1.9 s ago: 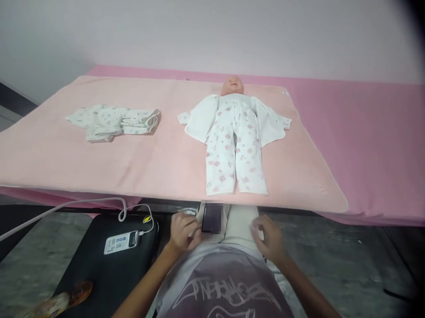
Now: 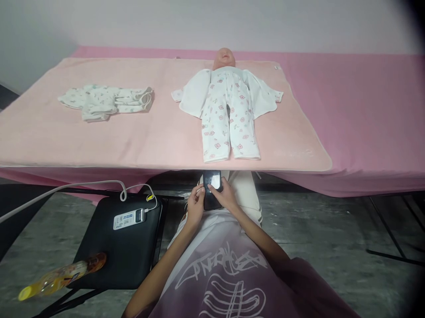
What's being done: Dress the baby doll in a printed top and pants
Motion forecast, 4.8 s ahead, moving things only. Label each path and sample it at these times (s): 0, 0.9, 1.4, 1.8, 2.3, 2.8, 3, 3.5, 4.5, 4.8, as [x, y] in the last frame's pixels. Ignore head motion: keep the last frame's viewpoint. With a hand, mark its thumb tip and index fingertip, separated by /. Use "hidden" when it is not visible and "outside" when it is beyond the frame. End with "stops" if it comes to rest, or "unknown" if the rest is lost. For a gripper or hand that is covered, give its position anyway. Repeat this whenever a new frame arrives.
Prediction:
left hand: [204, 188]/[205, 185] [204, 186]/[209, 179] stops
right hand: [210, 184]/[216, 186] [215, 177]/[216, 171] [216, 178]/[216, 173] [216, 179]/[217, 173] [217, 177]/[217, 173] [207, 171]/[208, 167] [205, 170]/[207, 165] [205, 171]/[207, 166] stops

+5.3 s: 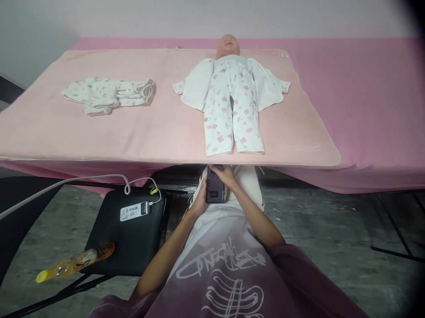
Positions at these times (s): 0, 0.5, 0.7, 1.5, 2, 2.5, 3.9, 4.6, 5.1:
right hand: [210, 164]/[210, 162] [215, 168]/[215, 165] [210, 167]/[213, 164] [216, 170]/[218, 165] [218, 167]/[217, 165] [210, 165]/[211, 163] [214, 177]/[219, 167] [214, 173]/[217, 165] [218, 170]/[217, 165]

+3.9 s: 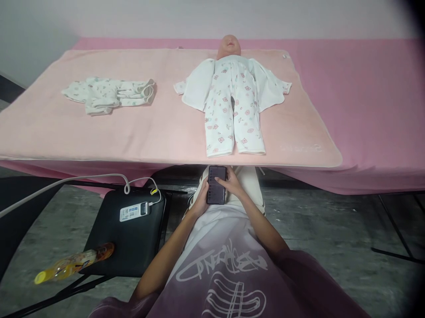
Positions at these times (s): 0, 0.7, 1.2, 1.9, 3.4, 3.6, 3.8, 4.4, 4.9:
right hand: [215, 177]/[219, 168] [214, 174]/[217, 166] [218, 171]/[218, 166] [223, 171]/[222, 169] [221, 170]/[221, 168] [222, 172]/[221, 168] [218, 175]/[221, 167] [219, 185]/[224, 164] [220, 184]/[226, 165]

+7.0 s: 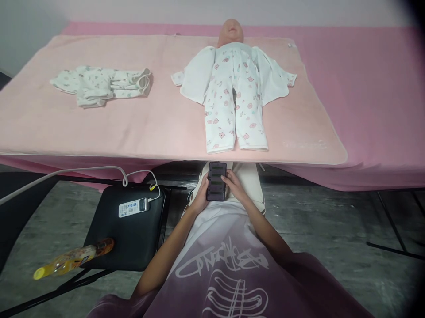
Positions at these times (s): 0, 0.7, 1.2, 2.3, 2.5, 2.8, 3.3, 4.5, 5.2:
right hand: [221, 177]/[220, 174] [216, 185]/[220, 172] [219, 179]/[220, 173] [222, 179]/[220, 174] [221, 179]/[220, 174] [220, 182]/[220, 173] [219, 184]/[220, 173] [221, 178]/[220, 174] [221, 178]/[221, 174]

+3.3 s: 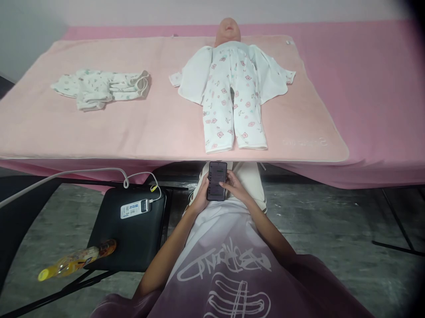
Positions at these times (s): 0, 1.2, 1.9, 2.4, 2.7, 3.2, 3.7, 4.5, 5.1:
left hand: [207, 178]/[213, 171] [207, 178]/[213, 171] [207, 178]/[214, 171] [208, 178]/[213, 170] [208, 178]/[213, 170] [208, 177]/[213, 170] [208, 179]/[213, 171] [215, 182]/[213, 171] [210, 178]/[212, 170]
right hand: [219, 184]/[221, 173] [221, 178]/[220, 174] [221, 178]/[221, 174] [225, 161]/[222, 164] [219, 168]/[222, 167] [219, 190]/[221, 169] [223, 183]/[220, 169] stops

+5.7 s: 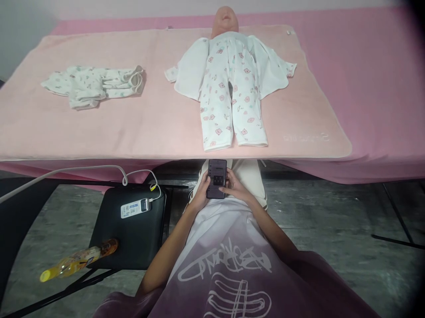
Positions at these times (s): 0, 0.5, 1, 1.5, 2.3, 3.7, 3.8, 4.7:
right hand: [219, 190]/[221, 167] [217, 193]/[221, 166] [218, 195]/[221, 166] [217, 190]/[221, 167] [219, 184]/[220, 168] [212, 173]/[217, 163] [212, 177]/[217, 166] [221, 184]/[219, 169]

